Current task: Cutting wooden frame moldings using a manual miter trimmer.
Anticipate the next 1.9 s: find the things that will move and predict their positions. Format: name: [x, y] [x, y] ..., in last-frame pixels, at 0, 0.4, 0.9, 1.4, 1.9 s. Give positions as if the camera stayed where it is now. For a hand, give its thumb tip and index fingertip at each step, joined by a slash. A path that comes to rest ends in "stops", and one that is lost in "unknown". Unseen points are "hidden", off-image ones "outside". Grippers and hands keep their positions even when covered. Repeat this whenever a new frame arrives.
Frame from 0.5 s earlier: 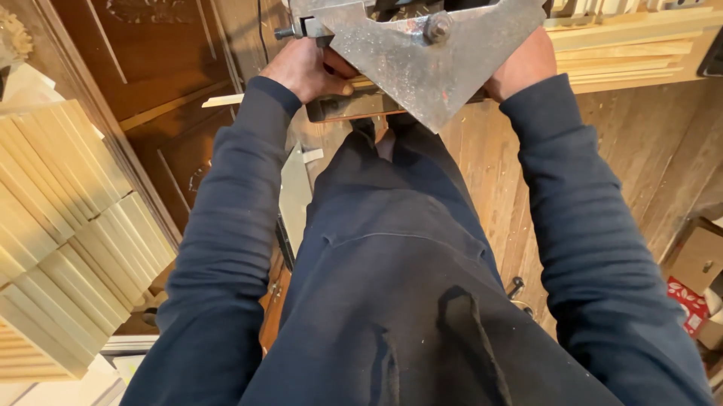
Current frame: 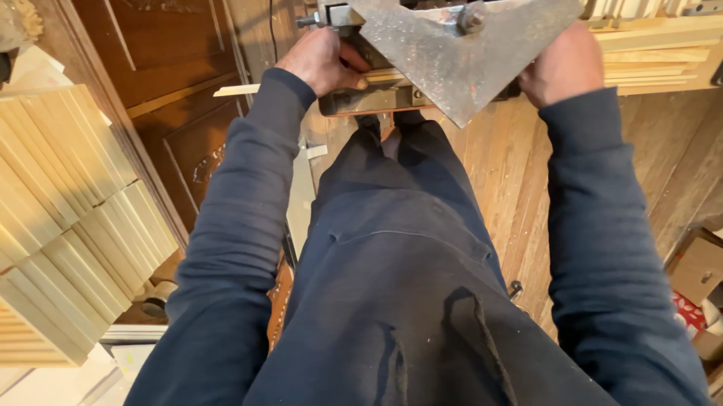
thin pale wooden molding strip: [378, 78] [377, 81] [370, 87] [369, 93] [343, 99]
left hand: [359, 85]/[361, 66] [362, 91]/[364, 70] [366, 88]/[370, 70] [291, 101]/[282, 71] [235, 118]/[224, 82]
right hand: [517, 61]/[517, 41] [412, 132]/[419, 107] [376, 123]/[389, 71] [381, 122]/[390, 78] [379, 133]/[391, 84]

